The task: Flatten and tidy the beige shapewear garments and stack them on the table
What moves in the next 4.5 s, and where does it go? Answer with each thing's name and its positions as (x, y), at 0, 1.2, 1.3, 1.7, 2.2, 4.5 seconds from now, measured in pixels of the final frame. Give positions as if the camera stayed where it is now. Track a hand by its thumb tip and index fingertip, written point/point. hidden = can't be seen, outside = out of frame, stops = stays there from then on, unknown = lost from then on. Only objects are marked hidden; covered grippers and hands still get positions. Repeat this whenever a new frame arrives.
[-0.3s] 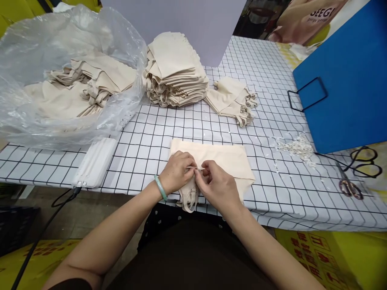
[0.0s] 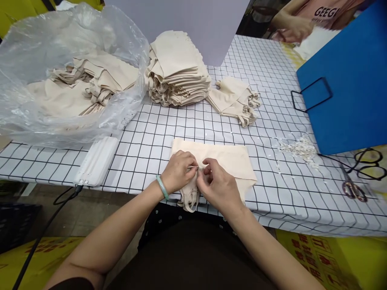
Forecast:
left hand: (195, 167)/(197, 171) (195, 167)/(197, 170) (194, 170)/(198, 171) (194, 166)/(199, 157) (196, 162)/(198, 152) (228, 87)/(225, 92)
right hand: (201, 173)/(201, 165) (203, 178)/(202, 169) (203, 193)/(205, 177) (207, 213)/(203, 202) (231, 204)/(221, 194) (222, 102)/(221, 103)

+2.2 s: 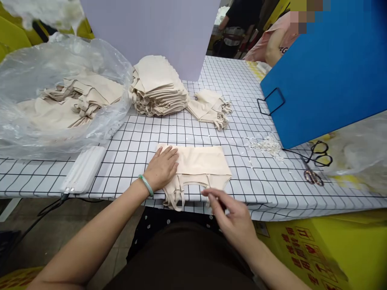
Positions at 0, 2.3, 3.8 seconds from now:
beige shapewear garment: hidden (208, 94) (211, 109)
left hand: (178, 164)/(180, 155) (202, 100)/(200, 103) (212, 100)/(217, 84)
right hand: (205, 196)/(199, 189) (199, 111)/(198, 112) (221, 97)/(221, 95)

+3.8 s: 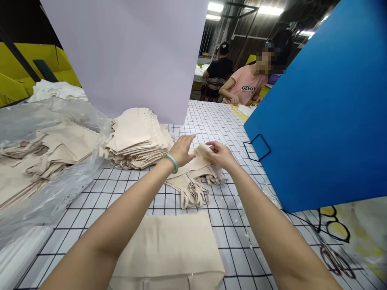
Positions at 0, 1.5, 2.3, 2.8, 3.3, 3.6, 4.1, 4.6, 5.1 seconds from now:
beige shapewear garment: (197, 164) (171, 266) (171, 252) (173, 255) (172, 260) (170, 263) stops
left hand: (196, 156)/(199, 140) (133, 246)/(127, 241) (155, 242)/(158, 217) outside unknown
right hand: (206, 151)/(206, 147) (210, 243)/(212, 229) (189, 243)/(190, 215) (140, 268)/(133, 239) (134, 266)/(128, 237) (137, 261)/(130, 235) (140, 261)/(135, 236) (145, 255)/(141, 226) (183, 250)/(179, 221)

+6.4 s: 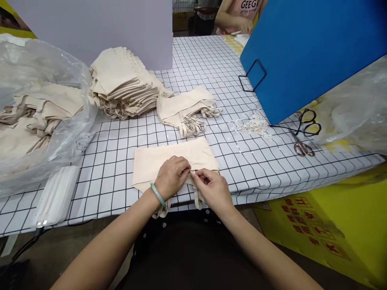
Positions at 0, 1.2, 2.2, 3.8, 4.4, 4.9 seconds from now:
beige shapewear garment: (184, 106) (184, 106) (183, 104) (249, 10) (176, 177) (175, 170)
left hand: (188, 169)/(190, 172) (197, 169)/(201, 155) (159, 111)/(158, 110) (119, 92)/(102, 79) (143, 169)/(137, 167) (138, 159)/(135, 156)
right hand: (193, 173)/(195, 180) (194, 221)/(195, 225) (201, 114)/(198, 116) unknown

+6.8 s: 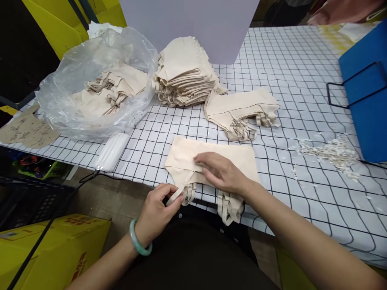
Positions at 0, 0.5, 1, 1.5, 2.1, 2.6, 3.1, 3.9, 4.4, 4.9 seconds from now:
beige shapewear garment: (241, 107) (241, 107) (241, 107) (241, 107) (241, 107) (241, 107) (238, 100) (239, 98) (323, 10) (294, 192)
left hand: (181, 195)/(181, 197) (171, 211)/(173, 212) (170, 147)/(171, 146) (176, 142)/(173, 143) (188, 146)/(191, 136) (204, 151)/(205, 133) (212, 101)/(213, 97) (228, 93)/(232, 83) (238, 71)/(243, 70) (166, 139)/(168, 126)
right hand: (202, 168)/(191, 162) (188, 163)/(181, 149) (262, 159)/(260, 158) (246, 158)/(250, 161) (241, 152)/(246, 137) (225, 159)/(229, 142) (269, 92)/(265, 93) (262, 80)/(256, 84) unknown

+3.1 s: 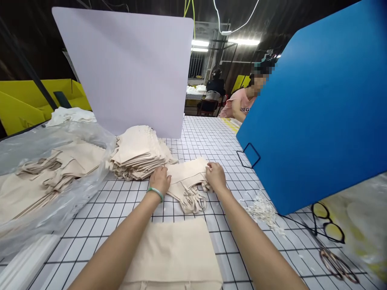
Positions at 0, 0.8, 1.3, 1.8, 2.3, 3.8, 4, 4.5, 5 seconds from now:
beige shapewear garment: (187, 175) (188, 173) (201, 153) outside (165, 280) (165, 268) (166, 268) (166, 270) (167, 273)
left hand: (169, 175)/(169, 171) (179, 170)/(180, 162) (174, 169)/(177, 167) outside/(86, 275) (127, 261)/(126, 241) outside (145, 287)/outside outside outside
right hand: (207, 166)/(206, 165) (201, 158)/(198, 160) (231, 121)/(225, 117) unknown

